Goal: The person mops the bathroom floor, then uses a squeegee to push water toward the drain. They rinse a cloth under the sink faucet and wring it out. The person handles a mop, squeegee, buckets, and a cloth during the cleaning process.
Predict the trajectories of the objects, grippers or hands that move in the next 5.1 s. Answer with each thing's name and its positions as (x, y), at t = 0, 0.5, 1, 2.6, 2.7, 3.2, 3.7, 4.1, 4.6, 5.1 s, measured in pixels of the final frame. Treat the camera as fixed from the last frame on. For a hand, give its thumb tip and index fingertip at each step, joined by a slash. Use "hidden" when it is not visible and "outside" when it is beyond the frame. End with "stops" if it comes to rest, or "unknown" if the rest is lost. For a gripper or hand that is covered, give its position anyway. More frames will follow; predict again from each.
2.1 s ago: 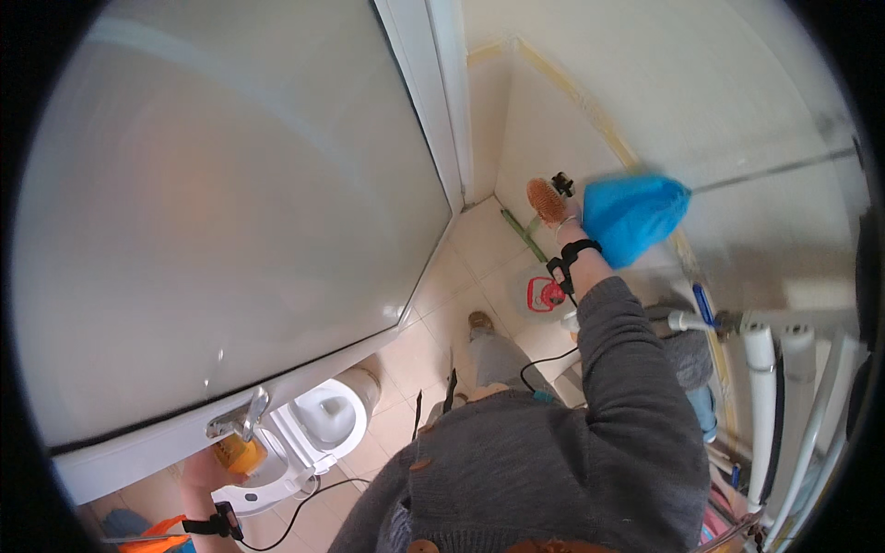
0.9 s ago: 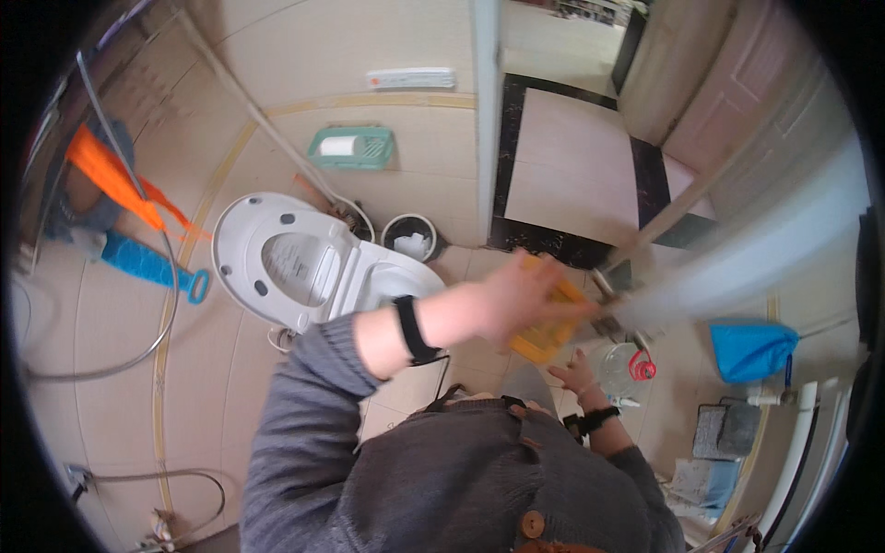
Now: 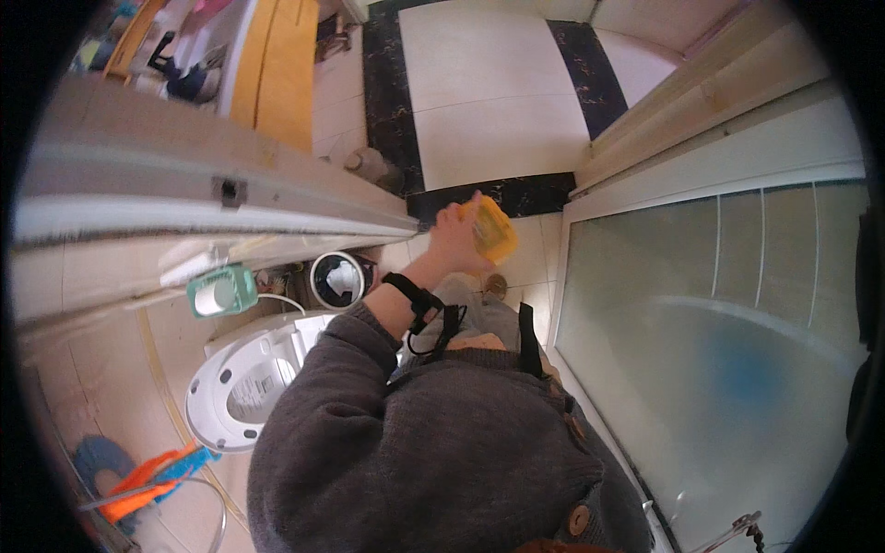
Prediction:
yellow plastic box with hinged lid: (489, 231) (467, 79) outside (164, 166) stops
pink basin of laundry: hidden outside outside outside outside outside outside outside (208, 4) (208, 4)
left hand: (489, 266)/(477, 195) (476, 96)/(443, 49) (376, 6)/outside (155, 148)/(153, 159) (156, 145)/(155, 157) (204, 28)/(190, 49) (180, 48)/(166, 69) (190, 58)/(172, 74) (231, 40)/(224, 53) (191, 83)/(173, 97)
right hand: (607, 401)/(621, 391) (627, 293)/(631, 292) (592, 87)/(591, 89) outside outside outside outside outside (207, 24)/(208, 31) (175, 65)/(173, 66)

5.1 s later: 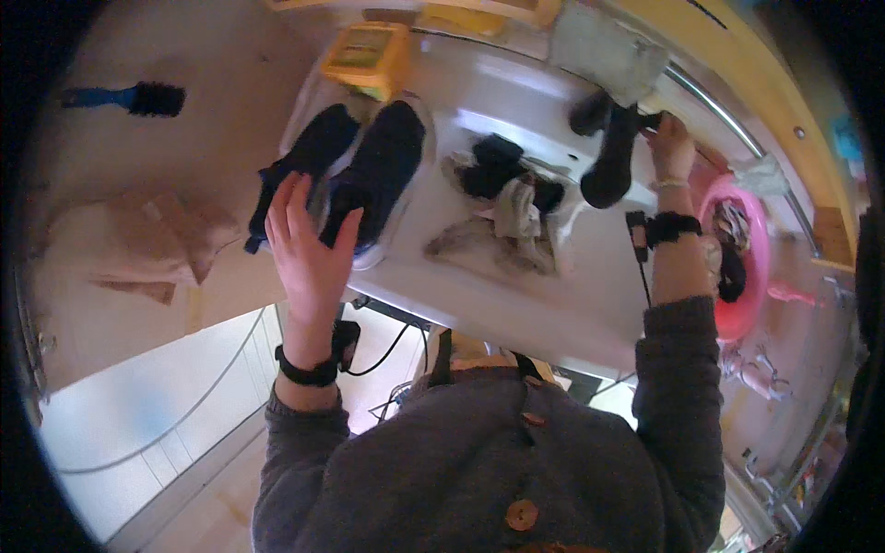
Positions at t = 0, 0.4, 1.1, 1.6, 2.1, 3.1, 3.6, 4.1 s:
bunch of grey and black socks: (506, 202) (519, 201) (538, 230) (533, 219) (523, 209) (521, 229) (526, 235) (534, 221)
left hand: (357, 217)/(320, 184) (521, 202)/(492, 154) (535, 226)/(517, 195) (524, 246)/(518, 198) (505, 231)/(495, 199) (509, 253)/(515, 212) (538, 210)/(535, 193) (518, 170)/(504, 178)
right hand: (655, 119)/(660, 115) (657, 118)/(656, 122) (537, 209)/(554, 182) (532, 224)/(541, 194) (524, 240)/(520, 203) (541, 228)/(537, 215) (535, 228)/(542, 194) (538, 227)/(546, 191)

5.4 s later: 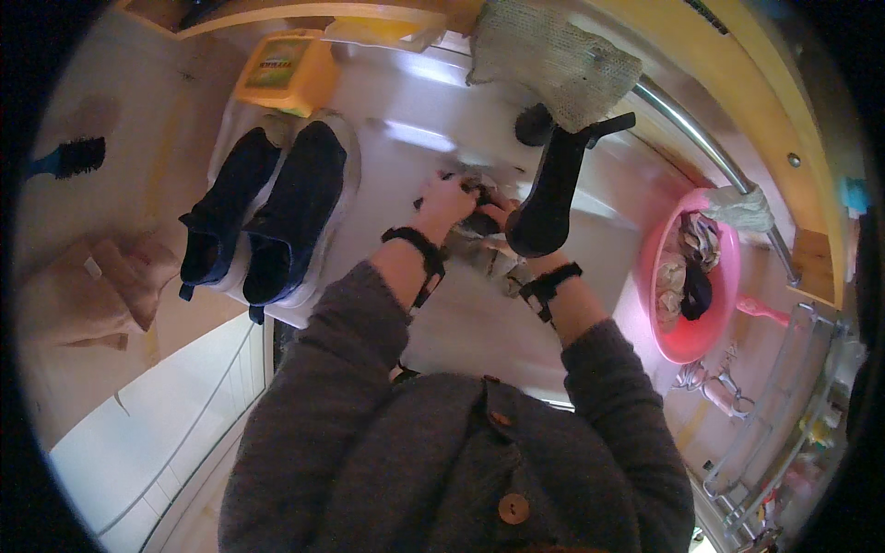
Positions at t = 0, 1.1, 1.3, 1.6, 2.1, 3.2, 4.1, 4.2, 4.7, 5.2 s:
bunch of grey and black socks: (478, 221) (462, 249) (449, 250) (466, 241) (463, 244) (488, 242) (481, 220) (475, 214) (480, 230) (475, 219)
left hand: (471, 193)/(457, 181) (481, 183)/(473, 174) (469, 181)/(474, 182) (456, 192)/(441, 182) (436, 254)/(413, 228) (484, 205)/(480, 187) (462, 227)/(463, 212) (465, 208)/(462, 199) (474, 190)/(474, 188) (477, 188)/(478, 171)
right hand: (490, 217)/(484, 198) (472, 209)/(484, 197) (464, 218)/(481, 202) (473, 228)/(489, 192) (479, 267)/(465, 242) (503, 209)/(504, 203) (470, 264)/(475, 231) (476, 244)/(476, 215) (498, 216)/(497, 202) (498, 185)/(501, 177)

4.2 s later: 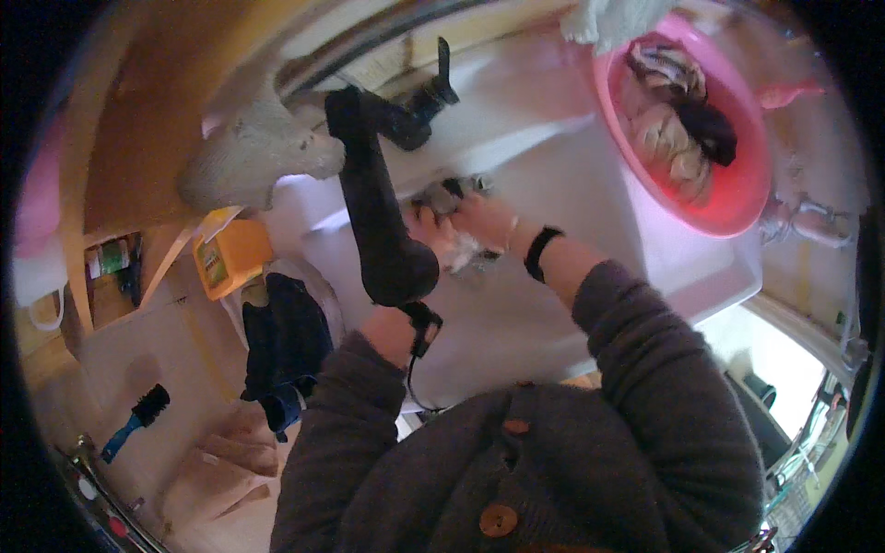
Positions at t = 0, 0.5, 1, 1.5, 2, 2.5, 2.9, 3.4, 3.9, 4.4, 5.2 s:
bunch of grey and black socks: (458, 221) (459, 240) (453, 232) (459, 223) (453, 253) (443, 241) (453, 240) (444, 226) (460, 221) (443, 226) (483, 237)
left hand: (447, 223)/(441, 216) (428, 212)/(433, 205) (431, 206)/(423, 190) (451, 224)/(444, 206) (401, 217)/(417, 213) (435, 229)/(429, 213) (424, 218)/(424, 204) (434, 220)/(425, 202) (444, 218)/(433, 203) (411, 218)/(410, 204) (493, 239)/(479, 206)
right hand: (477, 247)/(456, 223) (457, 222)/(454, 205) (444, 189)/(446, 177) (470, 248)/(459, 212) (436, 247)/(433, 214) (456, 244)/(443, 211) (441, 222)/(438, 195) (450, 237)/(442, 197) (466, 244)/(445, 199) (431, 233)/(428, 194) (497, 227)/(476, 199)

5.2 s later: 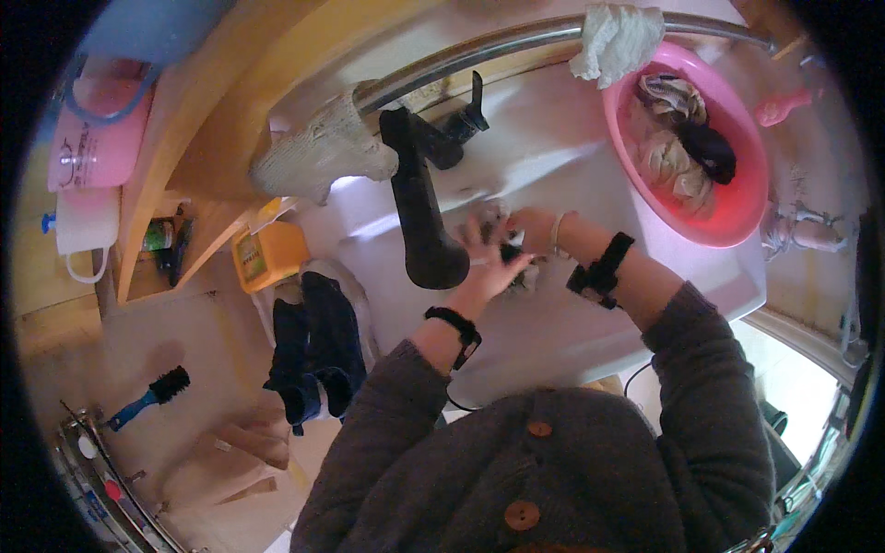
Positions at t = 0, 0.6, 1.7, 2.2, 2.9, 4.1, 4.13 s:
pair of navy sneakers: (318, 346) (318, 346) (318, 346) (318, 346) (318, 346) (330, 332) (331, 339)
bunch of grey and black socks: (506, 253) (467, 293) (468, 296) (499, 274) (509, 281) (466, 304) (466, 304)
left hand: (515, 256)/(503, 225) (477, 308)/(478, 280) (475, 315)/(442, 259) (520, 302)/(483, 243) (517, 288)/(496, 254) (312, 370)/(299, 360) (306, 377)/(296, 365)
right hand: (519, 244)/(501, 218) (495, 204)/(486, 180) (490, 274)/(488, 251) (493, 260)/(491, 226) (523, 290)/(519, 247) (493, 342)/(484, 317) (493, 342)/(484, 317)

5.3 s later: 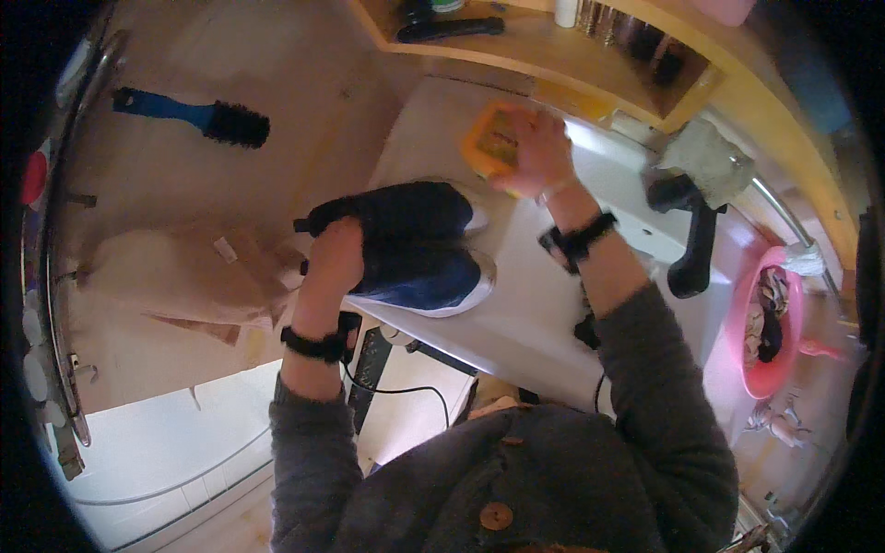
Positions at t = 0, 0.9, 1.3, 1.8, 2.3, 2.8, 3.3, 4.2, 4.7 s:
yellow plastic box with hinged lid: (499, 145) (574, 321) (569, 336) (556, 324) (562, 317) (561, 293) (575, 245) (612, 270) (606, 284)
left hand: (351, 244)/(356, 219) (564, 373)/(544, 270) (551, 384)/(548, 288) (547, 372)/(542, 298) (550, 365)/(539, 248) (551, 322)/(548, 255) (584, 269)/(581, 257) (616, 292)/(617, 281) (607, 308)/(603, 291)
right hand: (495, 179)/(511, 112) (593, 359)/(605, 283) (586, 379)/(588, 291) (607, 347)/(633, 305) (635, 375)/(645, 337) (614, 301)/(602, 301) (644, 287)/(651, 279) (714, 183)/(715, 188) (715, 187)/(715, 186)

